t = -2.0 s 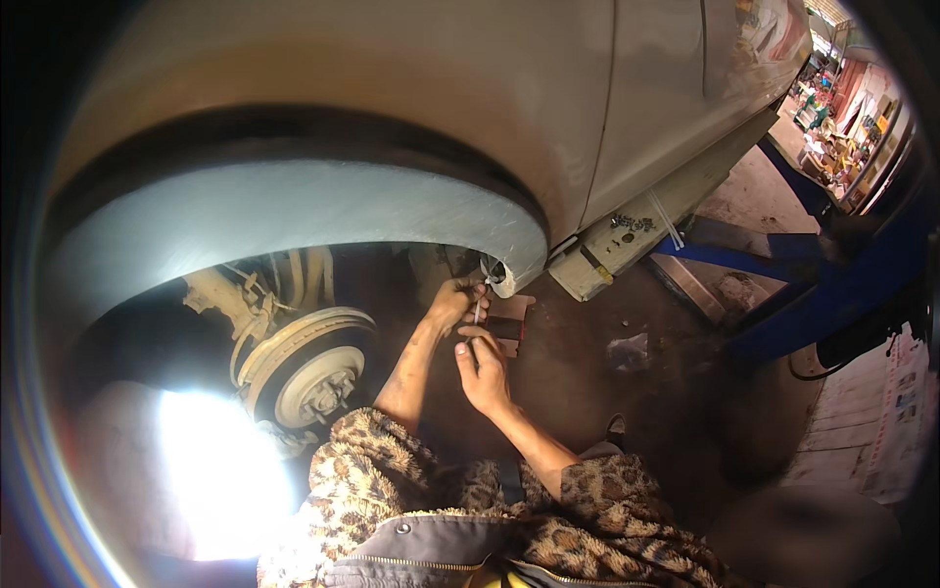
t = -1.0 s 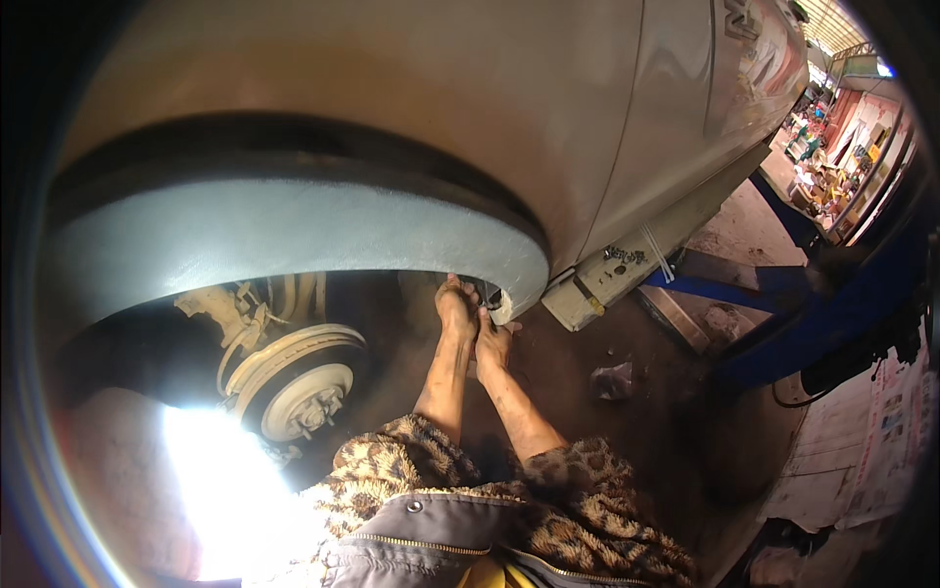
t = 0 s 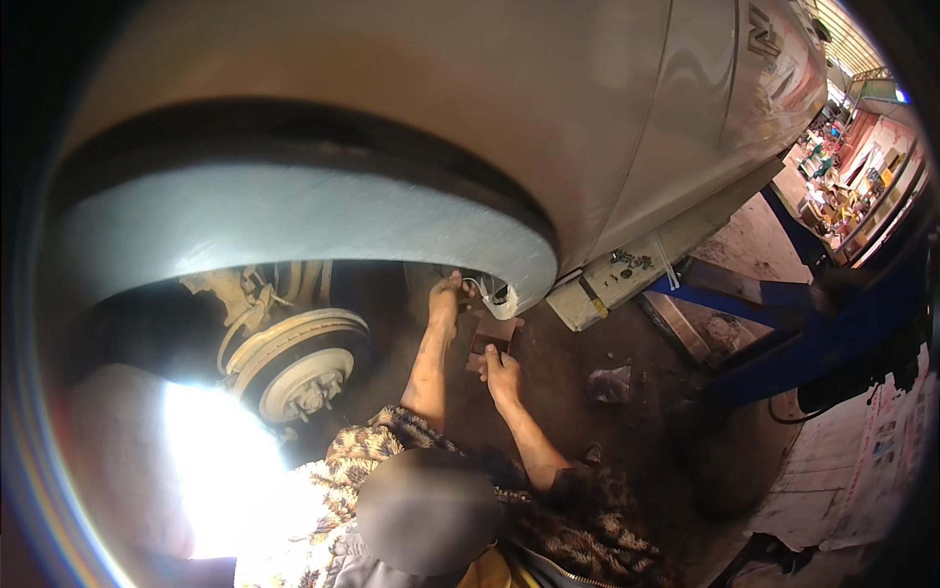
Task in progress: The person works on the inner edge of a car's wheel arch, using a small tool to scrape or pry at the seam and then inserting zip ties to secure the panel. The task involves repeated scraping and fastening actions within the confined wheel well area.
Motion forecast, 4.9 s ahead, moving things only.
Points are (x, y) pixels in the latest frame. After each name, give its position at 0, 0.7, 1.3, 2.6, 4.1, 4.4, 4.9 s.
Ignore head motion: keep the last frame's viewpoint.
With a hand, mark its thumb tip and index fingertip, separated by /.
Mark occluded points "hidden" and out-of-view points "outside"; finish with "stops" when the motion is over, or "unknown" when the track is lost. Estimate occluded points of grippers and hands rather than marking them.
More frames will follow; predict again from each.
white zip tie: (473, 282) (491, 295) (486, 298) (491, 301) hidden hidden hidden
small metal utility knife: (592, 295) (592, 295) (582, 296) (499, 335) (496, 361) (507, 379) (498, 384)
left hand: (459, 275)/(465, 285) (474, 294)/(477, 291) (470, 296)/(475, 294) (476, 298)/(480, 301) (465, 325)/(461, 326) (506, 277)/(499, 292) (505, 281)/(501, 292)
right hand: (489, 343)/(480, 361) (583, 316)/(593, 305) (591, 321)/(592, 300) (493, 350)/(501, 335) (495, 379)/(501, 356) (508, 394)/(513, 379) (499, 392)/(502, 379)

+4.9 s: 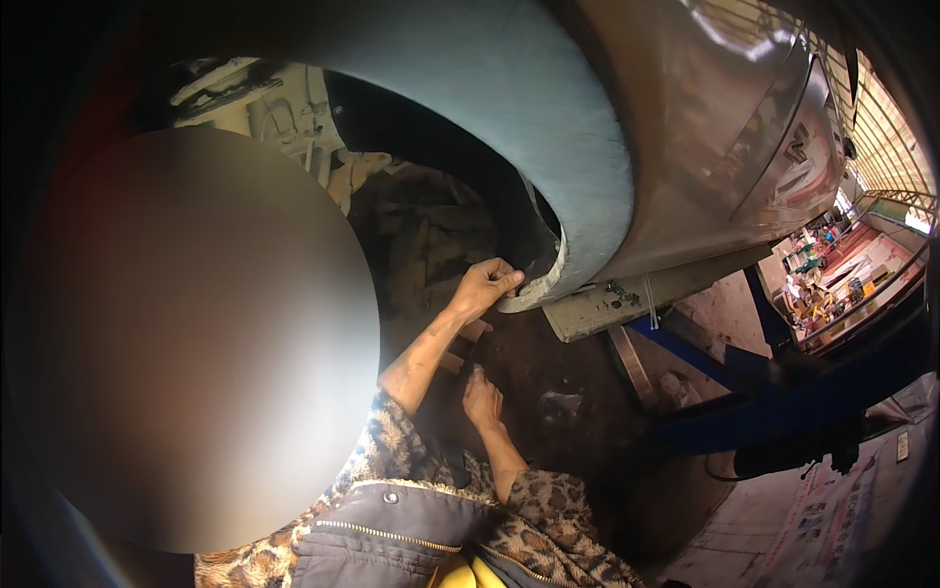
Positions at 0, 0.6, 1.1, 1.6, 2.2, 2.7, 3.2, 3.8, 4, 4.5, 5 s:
small metal utility knife: (477, 370) (501, 365) (557, 326) (532, 324) (534, 329) (528, 322) (529, 334) (536, 326) (553, 333) (543, 324) (531, 317)
left hand: (522, 274)/(513, 283) (529, 276)/(517, 286) (529, 280)/(521, 280) (524, 309)/(524, 272) (533, 308)/(520, 265) (524, 307)/(519, 276) (525, 301)/(526, 288) (526, 309)/(525, 294) (529, 312)/(513, 275) (538, 308)/(523, 259) (526, 307)/(525, 267)
right hand: (473, 379)/(477, 368) (496, 375)/(502, 366) (546, 331)/(554, 325) (523, 335)/(530, 326) (524, 340)/(533, 332) (520, 335)/(526, 328) (521, 350)/(527, 342) (526, 339)/(535, 329) (538, 341)/(549, 333) (530, 333)/(540, 323) (525, 324)/(527, 318)

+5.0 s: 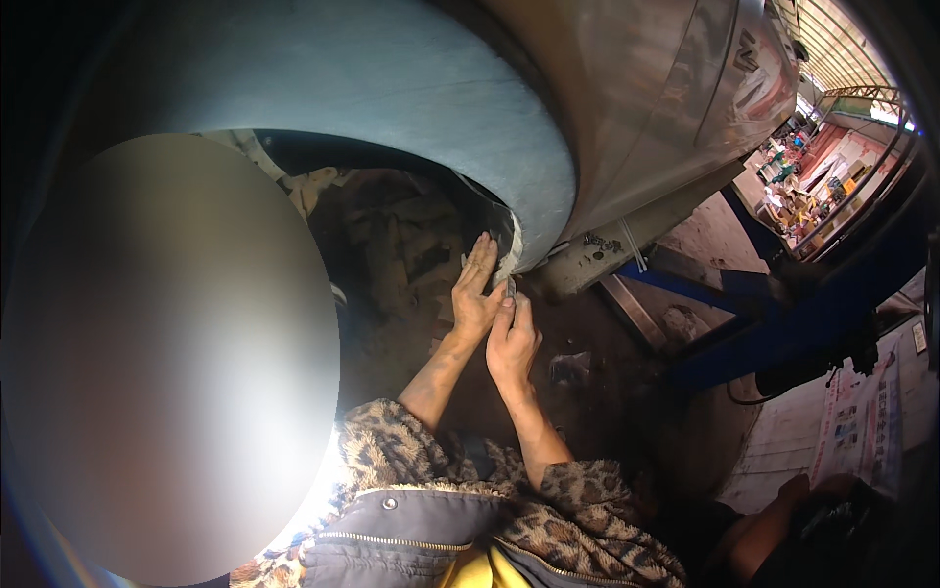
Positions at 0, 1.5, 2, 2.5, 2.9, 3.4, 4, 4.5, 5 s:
small metal utility knife: (511, 291) (497, 281) (510, 284) (534, 294) (540, 296) (561, 293) (570, 304) (580, 301) (588, 310)
left hand: (505, 282)/(493, 242) (497, 280)/(493, 275) (513, 283)/(510, 278) (495, 303)/(492, 306) (491, 320)/(493, 336) (475, 310)/(483, 319) (500, 331)/(505, 339) (471, 318)/(484, 328) (513, 337)/(523, 347)
right hand: (507, 300)/(507, 294) (478, 302)/(502, 288) (483, 302)/(514, 290) (529, 296)/(528, 307) (535, 298)/(536, 308) (565, 295)/(556, 291) (563, 317)/(569, 318) (582, 299)/(570, 299) (583, 324)/(585, 328)

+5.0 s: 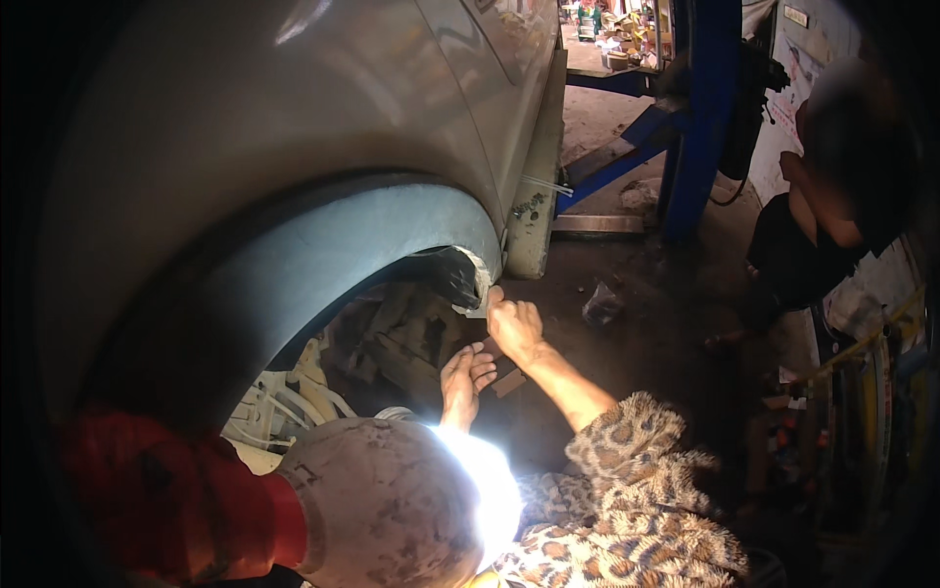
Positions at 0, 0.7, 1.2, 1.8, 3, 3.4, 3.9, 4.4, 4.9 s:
left hand: (467, 347)/(481, 345) (472, 334)/(496, 326) (431, 316)/(449, 313) (482, 308)/(522, 295) (492, 306)/(514, 301) (486, 295)/(489, 303) (497, 301)/(527, 298) (480, 297)/(479, 300) (494, 305)/(525, 299)
right hand: (496, 305)/(500, 304) (492, 308)/(500, 302) (486, 291)/(473, 299) (498, 314)/(509, 311) (492, 315)/(499, 305) (487, 295)/(483, 303) (516, 325)/(524, 313) (486, 301)/(478, 307) (509, 317)/(516, 306)

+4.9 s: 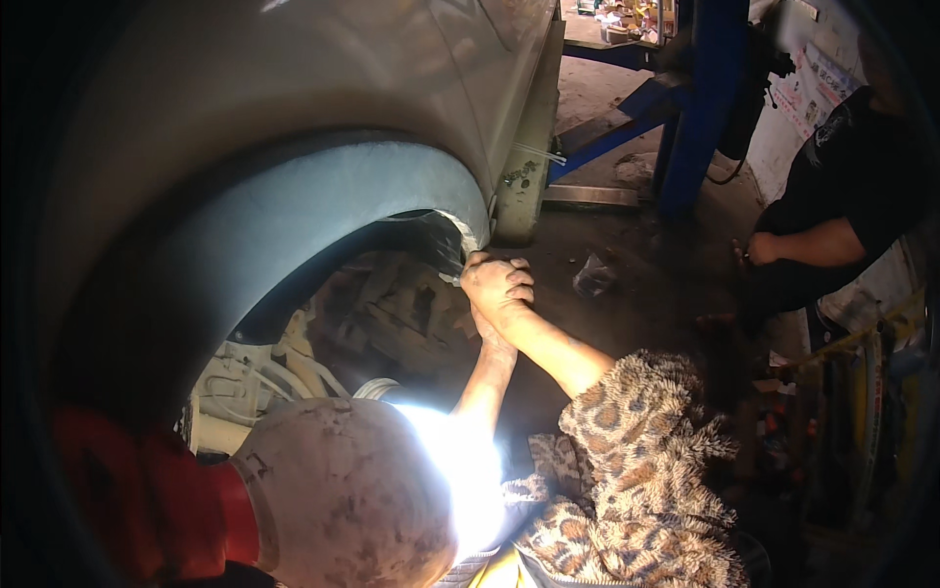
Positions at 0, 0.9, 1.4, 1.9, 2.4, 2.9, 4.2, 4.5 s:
small metal utility knife: (482, 270) (508, 291) (492, 274) (479, 269) (484, 264) (481, 263) (473, 268) (473, 269)
left hand: (478, 267)/(510, 262) (467, 255)/(474, 264) (479, 284)/(483, 280) (468, 278)/(483, 270) (475, 269)/(491, 264) (473, 264)/(489, 257) (466, 282)/(487, 267) (465, 281)/(486, 267)
right hand: (492, 280)/(500, 269) (512, 281)/(502, 299) (492, 281)/(500, 281) (483, 281)/(491, 277) (484, 280)/(491, 276) (486, 279)/(493, 281) (478, 279)/(488, 275) (476, 279)/(489, 284)

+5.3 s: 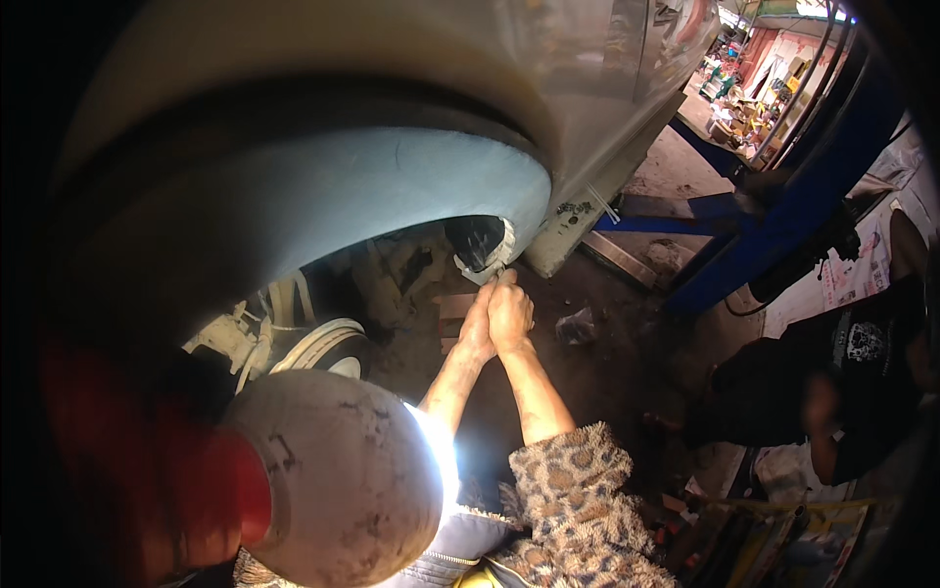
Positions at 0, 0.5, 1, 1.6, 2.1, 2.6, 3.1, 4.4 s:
left hand: (490, 278)/(512, 279) (492, 267)/(515, 277) (484, 277)/(506, 276) (484, 278)/(507, 273) (491, 277)/(499, 280) (499, 268)/(495, 265) stops
right hand: (497, 281)/(506, 285) (496, 271)/(499, 281) (492, 280)/(502, 285) (497, 279)/(506, 281) (494, 278)/(500, 288) (468, 280)/(506, 270) (462, 272)/(496, 260) (465, 277)/(489, 265)

